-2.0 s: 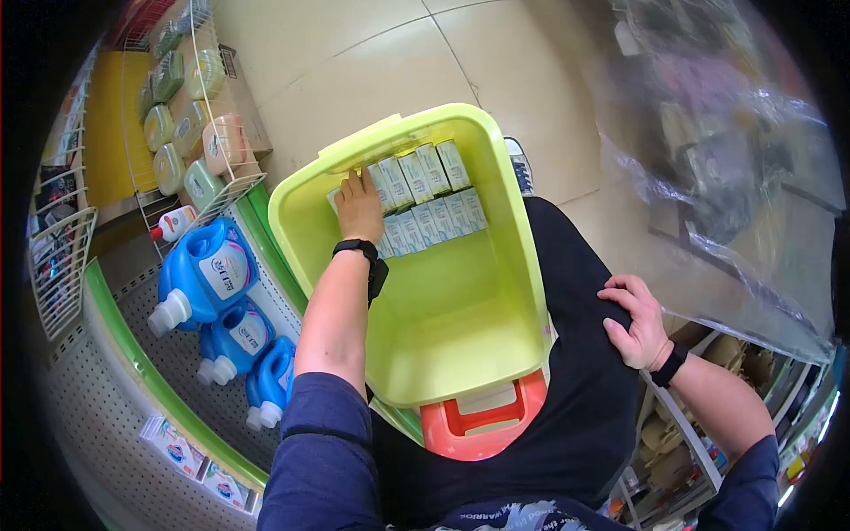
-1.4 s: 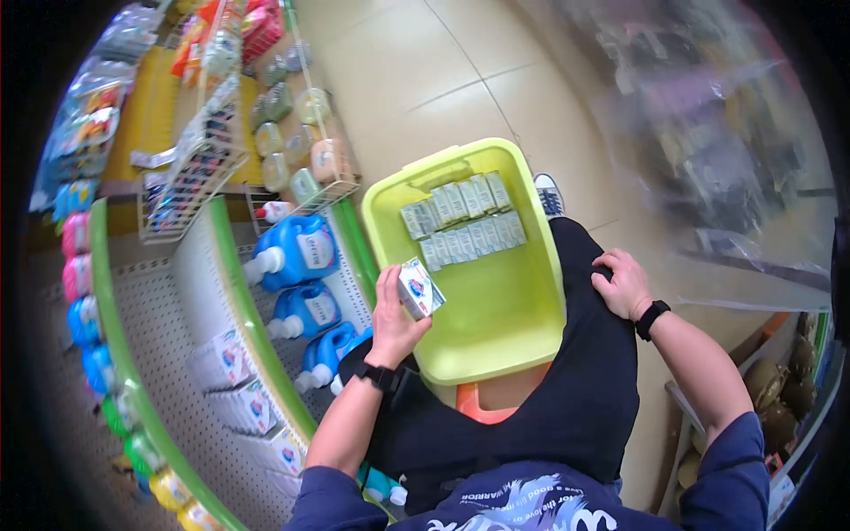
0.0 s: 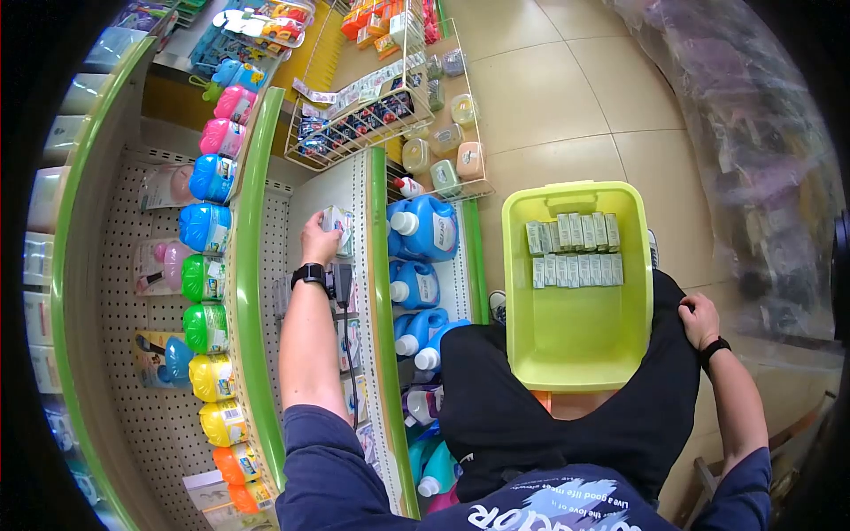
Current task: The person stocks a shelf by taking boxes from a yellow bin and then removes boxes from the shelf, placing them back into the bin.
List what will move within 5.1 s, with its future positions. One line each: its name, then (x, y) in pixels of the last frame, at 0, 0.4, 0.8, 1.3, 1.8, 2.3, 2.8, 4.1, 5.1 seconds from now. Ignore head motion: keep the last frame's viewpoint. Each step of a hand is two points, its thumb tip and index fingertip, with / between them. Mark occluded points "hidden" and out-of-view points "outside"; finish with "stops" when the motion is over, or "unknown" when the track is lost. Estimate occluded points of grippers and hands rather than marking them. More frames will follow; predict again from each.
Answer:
white soap box: (337, 228) (337, 177) stops
white and blue soap box: (534, 238) (534, 238) (534, 238) (534, 238) (535, 232) (532, 242) (319, 229) (336, 235) (336, 235)
left hand: (335, 231)/(320, 211) (341, 183)/(326, 167) (337, 174)/(323, 162) (546, 249)/(549, 232) (545, 244)/(534, 243) (520, 257)/(513, 231) (321, 234)/(307, 231) (321, 226)/(302, 223) (542, 279)/(547, 248)

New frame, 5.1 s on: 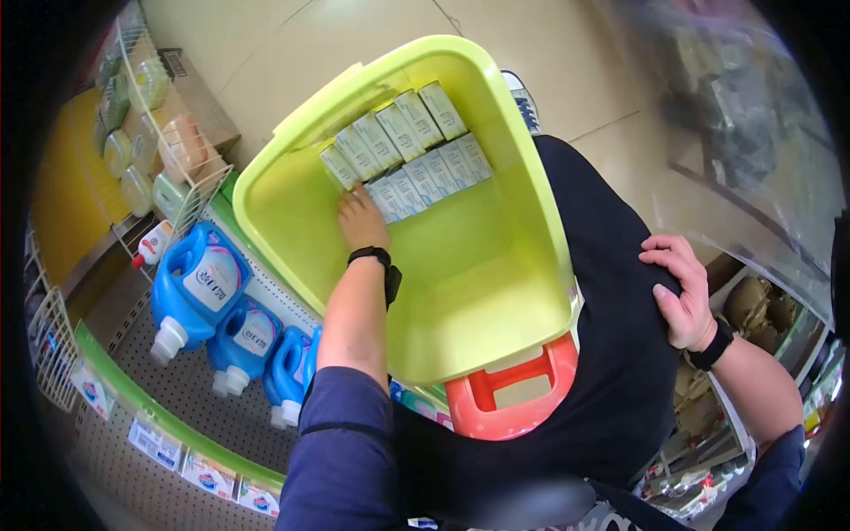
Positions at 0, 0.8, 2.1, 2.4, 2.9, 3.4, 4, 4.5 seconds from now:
white and blue soap box: (155, 443) (155, 443) (155, 443) (155, 443) (155, 443) (154, 438) (137, 436) (147, 426)
white and blue soap box: (373, 203) (365, 206) (148, 444) (144, 437) (148, 445) (142, 440) (155, 440) hidden
left hand: (371, 222)/(352, 182) (372, 233)/(359, 198) (159, 460)/(130, 447) (148, 446)/(136, 437) (151, 458)/(136, 449) (162, 448)/(143, 439) (149, 459)/(119, 448) (128, 433)/(135, 426)
right hand: (656, 296)/(650, 263) (655, 302)/(649, 268) (645, 296)/(641, 276) (647, 286)/(643, 267) (646, 288)/(642, 268) (648, 300)/(644, 279) stops

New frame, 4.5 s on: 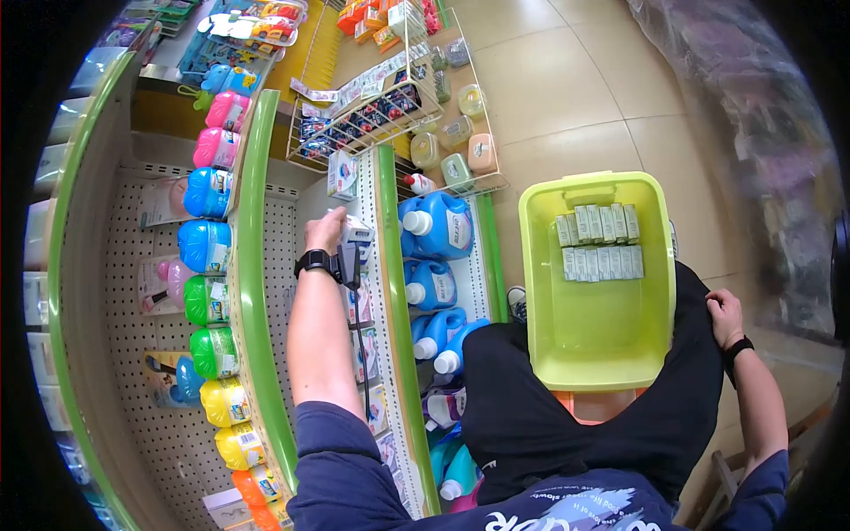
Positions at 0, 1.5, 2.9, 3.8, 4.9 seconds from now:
left hand: (343, 212)/(340, 222) (335, 231)/(313, 229) unknown
right hand: (711, 301)/(710, 298) (712, 300)/(710, 298) (708, 329)/(717, 313) (702, 355)/(721, 328) (711, 336)/(722, 321)

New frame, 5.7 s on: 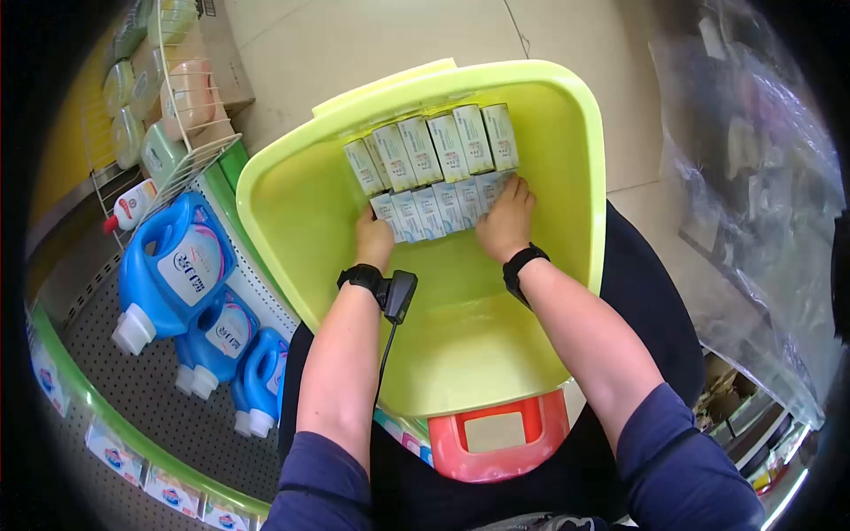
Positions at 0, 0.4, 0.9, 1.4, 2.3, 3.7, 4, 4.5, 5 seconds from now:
row of white and blue soap boxes: (442, 208) (439, 230) (448, 227) (448, 228) (450, 263) (445, 228) (454, 234) stops
white and blue soap box: hidden hidden hidden hidden hidden (385, 246) (379, 261) outside hidden
left hand: (381, 219)/(386, 199) (391, 255)/(379, 230) (421, 275)/(395, 224) (425, 267)/(410, 215) (453, 240)/(440, 198) (409, 251)/(393, 239) (391, 268)/(381, 260) outside unknown
right hand: (487, 214)/(514, 175) (497, 242)/(505, 206) (505, 268)/(518, 235) (502, 270)/(512, 233) (449, 313)/(445, 308) (500, 249)/(522, 223) (517, 273)/(529, 242) (686, 431)/(707, 392) (640, 410)/(658, 385)

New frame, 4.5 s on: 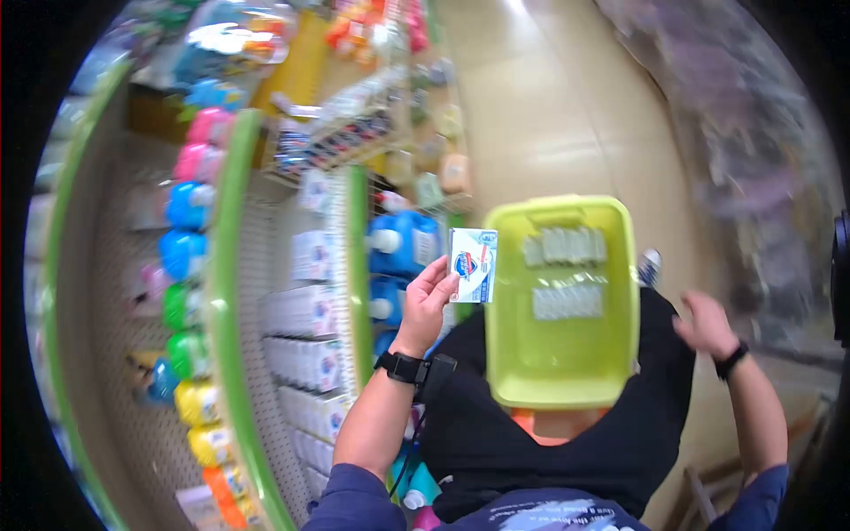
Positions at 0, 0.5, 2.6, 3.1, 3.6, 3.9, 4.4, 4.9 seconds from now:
white and blue soap box: (473, 265) (253, 252) hidden hidden hidden hidden (296, 258) (296, 258)
white and blue soap box: (539, 304) (539, 304) hidden (538, 303) (539, 299) (541, 302) (510, 257) hidden
left hand: (452, 276)/(453, 256) (247, 254)/(245, 256) unknown
right hand: (679, 321)/(684, 298) (659, 344)/(670, 336) unknown

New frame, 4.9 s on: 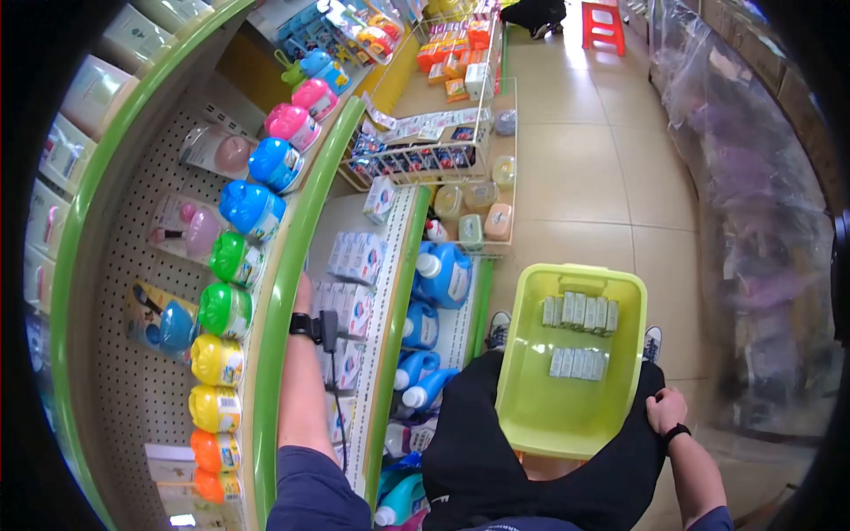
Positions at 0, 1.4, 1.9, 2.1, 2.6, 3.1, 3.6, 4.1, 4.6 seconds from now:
white and blue soap box: (556, 362) (556, 362) (556, 362) (556, 362) (556, 362) (556, 362) (556, 362) (557, 355) (550, 282)
left hand: (301, 255)/(285, 250) (334, 232)/(331, 227) (336, 237)/(334, 227) (336, 237)/(335, 227) (328, 259)/(324, 246) (554, 393)/(556, 379) (556, 369)/(547, 346) (561, 365)/(560, 341) (529, 300)/(535, 266)
right hand: (653, 399)/(658, 401) (651, 397)/(657, 400) (650, 397)/(656, 400) (650, 398)/(656, 400) (651, 396)/(657, 399) (658, 400)/(663, 402) (665, 401)/(670, 398) (672, 400)/(675, 390) (666, 403)/(667, 400)

